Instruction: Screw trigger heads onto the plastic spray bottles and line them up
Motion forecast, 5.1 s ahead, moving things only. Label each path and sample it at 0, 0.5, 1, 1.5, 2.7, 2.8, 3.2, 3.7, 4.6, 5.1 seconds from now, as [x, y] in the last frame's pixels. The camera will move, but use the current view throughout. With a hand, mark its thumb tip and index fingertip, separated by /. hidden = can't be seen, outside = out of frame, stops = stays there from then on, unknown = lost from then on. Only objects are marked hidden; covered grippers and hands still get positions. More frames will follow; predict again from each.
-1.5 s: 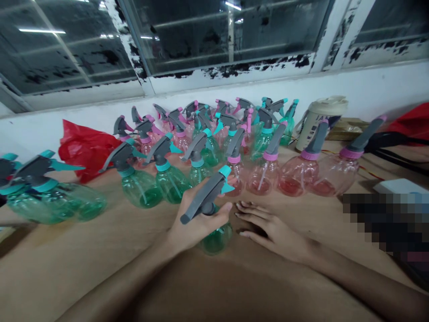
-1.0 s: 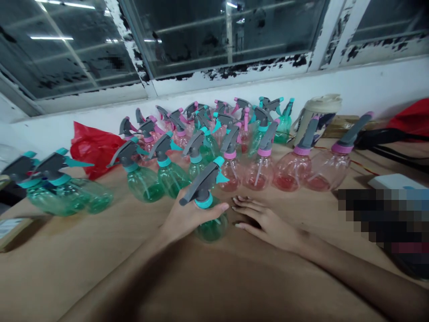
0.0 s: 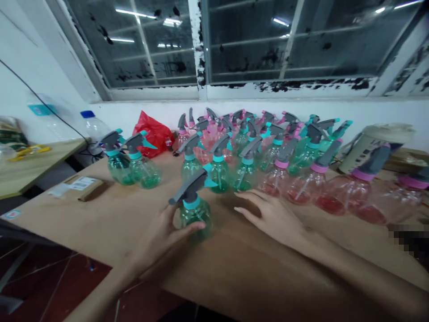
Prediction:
green spray bottle with grey trigger head: [194, 208] [158, 184] [165, 173] [166, 169] [166, 162] stops
green spray bottle with grey trigger head: [191, 162] [191, 162] [190, 167] [188, 172] [201, 221] [210, 226] [241, 219] [259, 204] stops
left hand: [198, 222]/[192, 200] [165, 191]/[153, 179] [171, 178]/[157, 171] [172, 173]/[158, 167] [213, 218]/[210, 183] [232, 217]/[230, 186] [254, 203]/[263, 183] [272, 193]/[284, 183] [270, 193]/[267, 191] [270, 193]/[271, 192]
right hand: [241, 208]/[236, 195] [186, 177]/[195, 158] [183, 171]/[198, 153] [180, 176]/[195, 156] [192, 235]/[206, 205] [197, 248]/[209, 208] [267, 243]/[260, 212] [282, 240]/[273, 213] stops

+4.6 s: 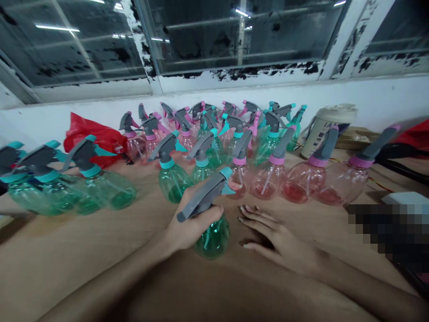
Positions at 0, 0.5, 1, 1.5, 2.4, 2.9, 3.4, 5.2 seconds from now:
left hand: [220, 207]/[217, 206] [221, 207]/[222, 205] [223, 208]/[234, 196] [220, 210]/[227, 203] [222, 208]/[228, 197] [218, 209]/[225, 206] [222, 206]/[227, 199] [219, 209]/[223, 202]

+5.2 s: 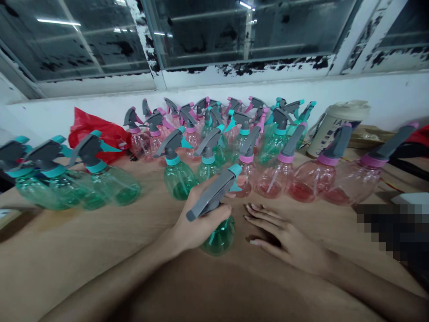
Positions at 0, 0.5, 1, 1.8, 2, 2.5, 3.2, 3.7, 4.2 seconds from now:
green spray bottle with grey trigger head: [217, 218] [217, 217] [216, 217] [218, 216] [219, 217] [218, 216] [173, 235] [123, 210] [138, 187]
left hand: [227, 206]/[231, 199] [232, 204]/[235, 199] [231, 206]/[236, 195] [236, 203]/[237, 188] [242, 202]/[244, 181] [235, 216]/[231, 194] [183, 252]/[177, 217] [132, 222]/[122, 203] [146, 197]/[130, 180]
right hand: [257, 243]/[246, 217] [256, 243]/[245, 217] [256, 244]/[245, 217] [256, 244]/[244, 218] [256, 244]/[244, 218] [255, 244]/[244, 218] [230, 220]/[226, 205] [172, 188]/[182, 160] [165, 183]/[186, 160]

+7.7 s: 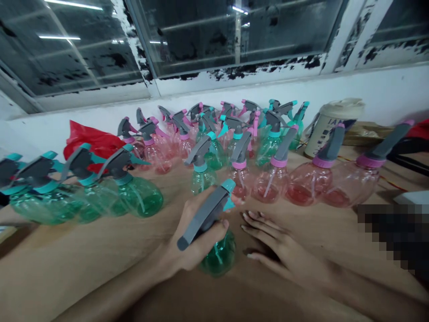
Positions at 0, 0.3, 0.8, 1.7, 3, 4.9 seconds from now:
left hand: [225, 220]/[226, 219] [223, 222]/[233, 213] [222, 223]/[229, 217] [223, 219]/[223, 217] [222, 221]/[221, 224] [223, 217]/[232, 207]

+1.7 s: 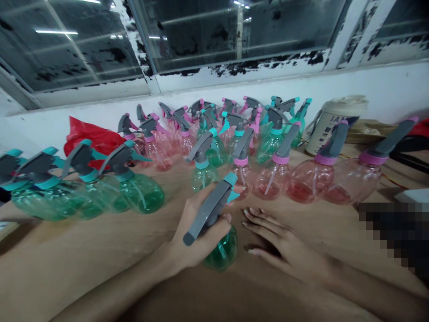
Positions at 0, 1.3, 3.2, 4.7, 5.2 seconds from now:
left hand: [225, 215]/[225, 213] [224, 216]/[223, 219] [225, 213]/[233, 203] [225, 212]/[225, 216] [234, 214]/[238, 201]

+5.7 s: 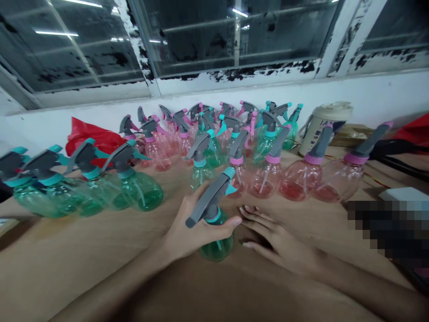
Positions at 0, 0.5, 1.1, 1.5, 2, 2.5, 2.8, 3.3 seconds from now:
green spray bottle with grey trigger head: [214, 223] [212, 223] [165, 209] [163, 190] [167, 181] stops
green spray bottle with grey trigger head: [200, 168] [200, 168] [200, 168] [203, 174] [203, 174] [204, 188] [210, 227] [224, 238]
left hand: [236, 219]/[229, 189] [221, 241]/[211, 205] [172, 220]/[160, 200] [172, 200]/[159, 184] [176, 191]/[160, 174] [167, 212]/[159, 192] [221, 226]/[211, 189] [235, 218]/[242, 215]
right hand: [249, 247]/[238, 218] [248, 245]/[237, 221] [209, 195]/[214, 175] [192, 179]/[211, 156] [191, 177]/[208, 169] [193, 197]/[211, 182] [200, 245]/[217, 214] [242, 269]/[237, 219]

